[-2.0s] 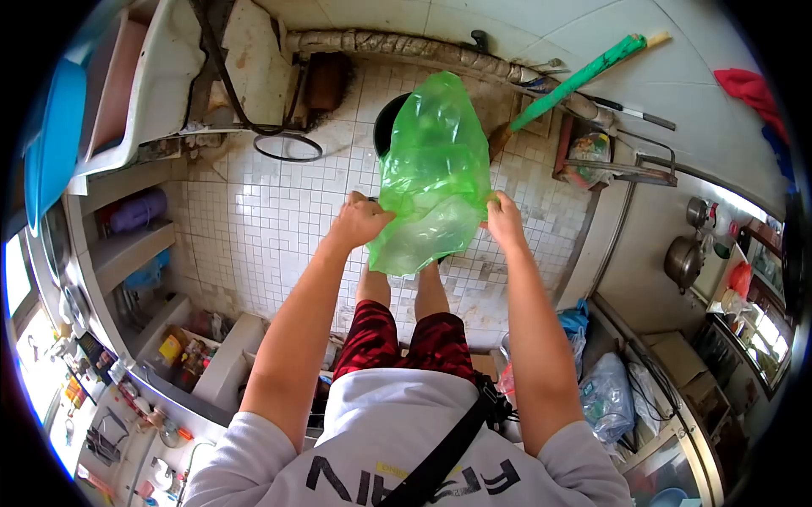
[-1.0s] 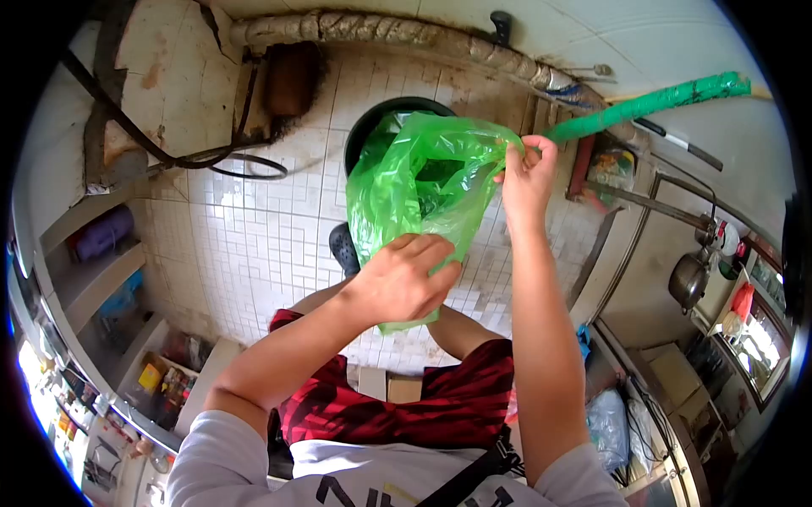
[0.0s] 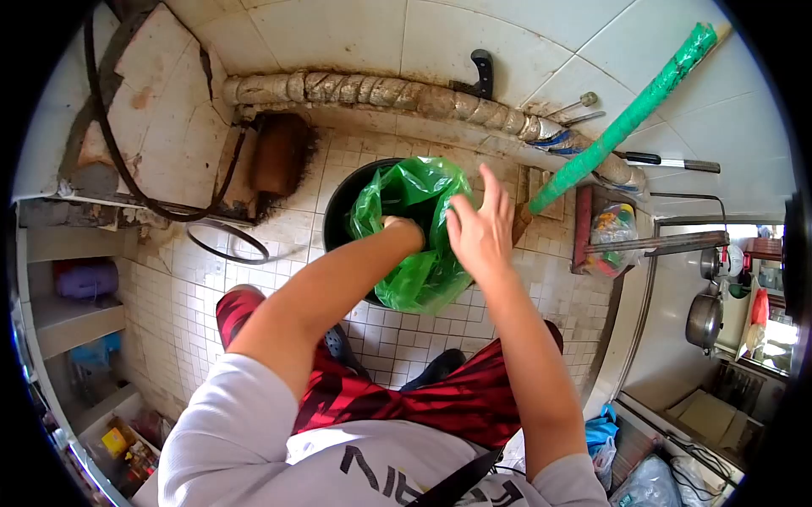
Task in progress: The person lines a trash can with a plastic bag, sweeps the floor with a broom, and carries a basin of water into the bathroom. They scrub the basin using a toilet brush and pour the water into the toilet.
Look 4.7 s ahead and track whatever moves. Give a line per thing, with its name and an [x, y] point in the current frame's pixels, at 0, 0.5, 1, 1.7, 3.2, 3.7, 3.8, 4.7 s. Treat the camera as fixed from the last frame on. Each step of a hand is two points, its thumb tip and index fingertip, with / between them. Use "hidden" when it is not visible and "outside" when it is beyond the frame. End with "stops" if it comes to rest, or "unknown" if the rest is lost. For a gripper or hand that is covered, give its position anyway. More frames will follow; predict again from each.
green plastic bag: [421, 234] [407, 229] [402, 238] [399, 242] [397, 243] [393, 236] [393, 234] [397, 245]
left hand: [408, 248]/[405, 241] [340, 205]/[325, 183] [312, 220]/[309, 190] [382, 298]/[382, 296] [380, 349]/[384, 339] [385, 275]/[379, 274] [391, 278]/[385, 276] [421, 236]/[415, 222]
right hand: [455, 213]/[461, 204] [474, 181]/[461, 164] [498, 226]/[500, 212] [458, 308]/[458, 305] [440, 327]/[448, 325] [435, 310]/[438, 295] stops

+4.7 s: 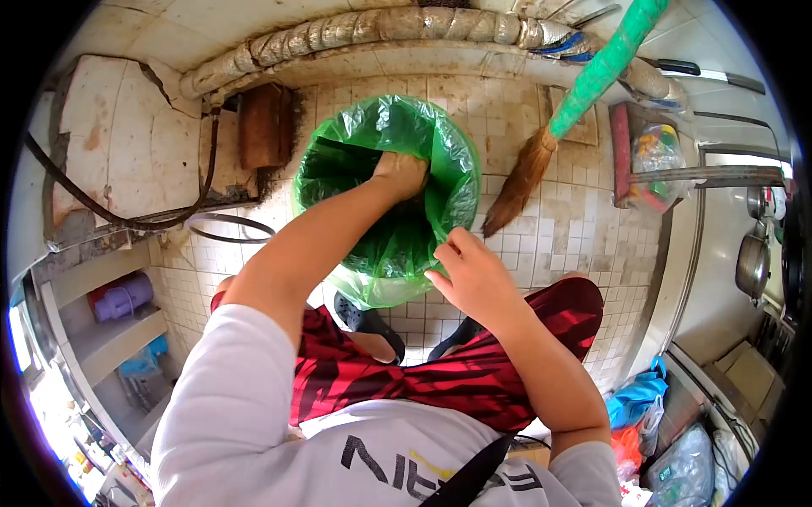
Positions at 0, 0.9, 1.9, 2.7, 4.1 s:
green plastic bag: [391, 196] [378, 179] [381, 195] [383, 194] [376, 193]
left hand: [425, 180]/[417, 165] [393, 233]/[387, 226] [422, 190]/[414, 184] [406, 188]/[400, 169] [401, 176]/[395, 153]

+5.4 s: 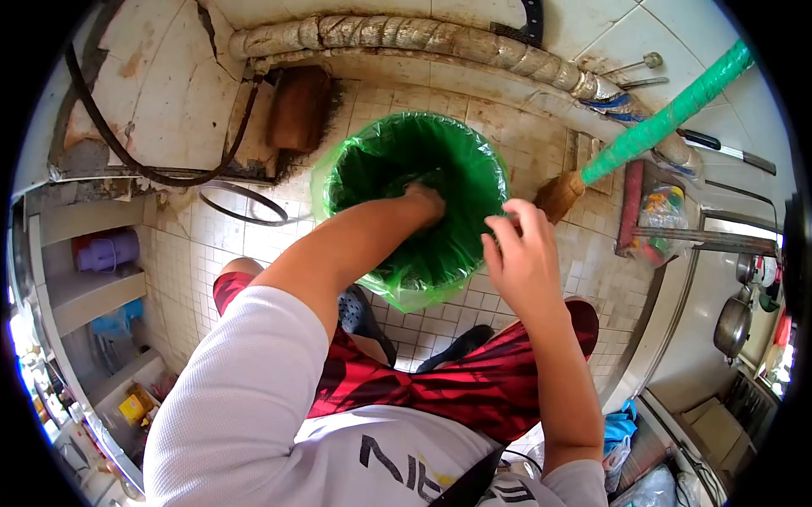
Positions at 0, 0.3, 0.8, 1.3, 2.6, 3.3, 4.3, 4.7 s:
green plastic bag: [414, 196] [412, 198] [406, 203] [394, 202] [412, 204] [423, 196] [428, 188] [442, 187]
left hand: [428, 224]/[433, 213] [441, 237]/[454, 221] [442, 213]/[453, 193] [417, 199]/[418, 176] [378, 281]/[386, 263] [363, 169]/[352, 139] [364, 217]/[348, 210] [423, 243]/[411, 220]
right hand: [489, 241]/[494, 222] [489, 249]/[502, 220] [490, 246]/[504, 223] [491, 251]/[505, 226] [466, 281]/[476, 274] [512, 172]/[517, 156] [494, 228]/[501, 229] [508, 242]/[525, 219]

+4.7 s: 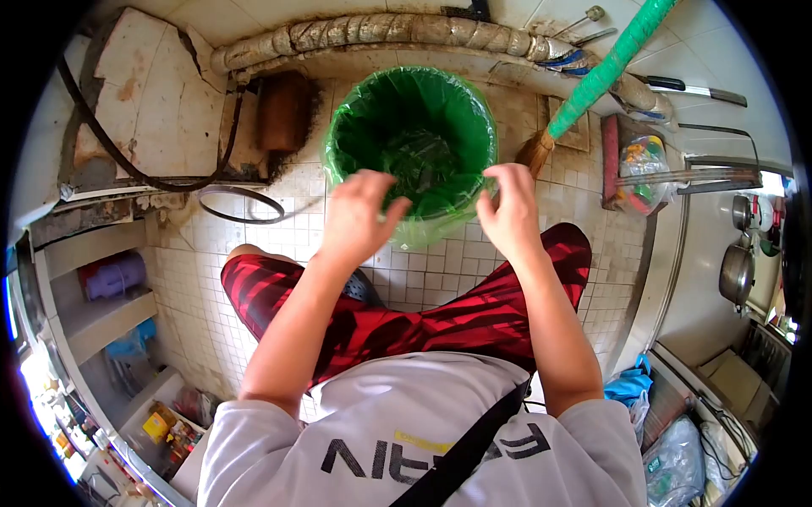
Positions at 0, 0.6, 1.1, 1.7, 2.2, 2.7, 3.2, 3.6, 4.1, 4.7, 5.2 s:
green plastic bag: [412, 152] [416, 147] [420, 144] [428, 146] [432, 149] [426, 143] [416, 135] [427, 136] stops
black round trash can: [412, 148] [416, 146] [423, 144] [431, 147] [441, 146] [444, 140] [446, 131] [444, 134] [442, 135] [424, 138] [429, 135]
left hand: [402, 203]/[389, 184] [440, 228]/[422, 197] [406, 219]/[414, 192] [458, 197]/[448, 192] [475, 138]/[461, 129] [442, 130]/[430, 130] [427, 146]/[426, 137] [469, 146]/[467, 144] [449, 129]/[446, 118] [396, 79]/[389, 71] [398, 147]/[399, 138]
right hand: [481, 194]/[491, 170] [487, 188]/[480, 173] [470, 220]/[473, 200] [490, 212]/[489, 182] [495, 212]/[501, 193] [486, 207]/[496, 184] [478, 216]/[495, 185] [479, 217]/[494, 184] [482, 209]/[496, 180] [466, 74]/[456, 62] [470, 191]/[479, 183]

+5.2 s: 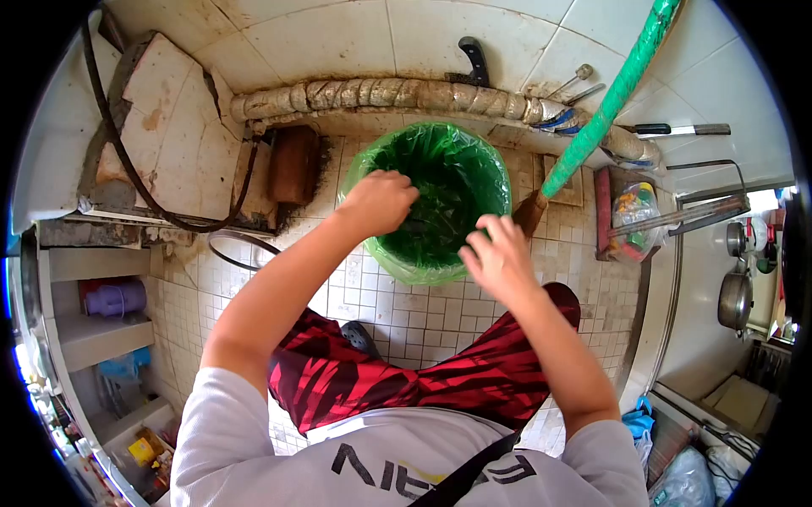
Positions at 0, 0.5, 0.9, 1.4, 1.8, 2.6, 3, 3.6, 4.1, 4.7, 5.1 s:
green plastic bag: [430, 200] [417, 213] [412, 210] [415, 200] stops
dark trash can rim ring: [245, 251] [245, 251] [245, 251] [245, 251] [247, 250] [253, 191] [403, 202] [422, 206] stops
left hand: [403, 210]/[404, 201] [415, 215]/[416, 205] [426, 215]/[422, 201] [363, 210]/[361, 207] [260, 243]/[259, 243] [178, 192]/[174, 180] [325, 185]/[315, 179] [347, 195]/[338, 198] [347, 199]/[336, 213] [376, 162]/[372, 145] [379, 263]/[363, 181]
right hand: [468, 252]/[477, 244] [473, 294]/[472, 271] [467, 295]/[470, 261] [502, 247]/[502, 231] [483, 234]/[481, 222] [523, 222]/[528, 208] [504, 206]/[507, 198] [496, 200]/[504, 209] [496, 200]/[515, 211] [477, 174]/[481, 158] [469, 266]/[486, 188]

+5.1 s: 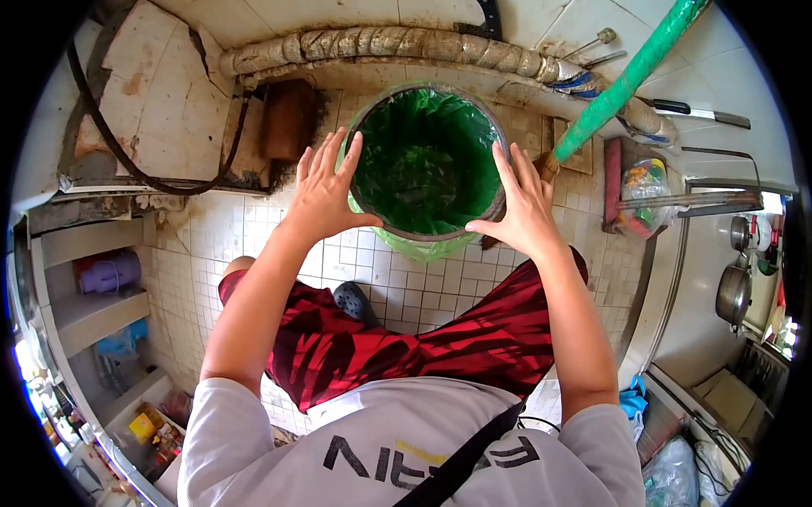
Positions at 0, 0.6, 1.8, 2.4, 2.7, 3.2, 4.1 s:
dark trash can rim ring: [426, 161] [427, 161] [419, 125] stops
green-handled straw broom: [604, 109] [604, 109] [604, 109] [645, 232] [537, 407] [311, 465] [392, 473]
left hand: [377, 222]/[361, 132] [366, 216]/[356, 209] [374, 115]/[364, 115] [225, 505]/[239, 502] outside outside outside
right hand: [475, 228]/[497, 144] [488, 233]/[524, 186] [649, 55]/[692, 78] [710, 266]/[690, 233] outside outside outside

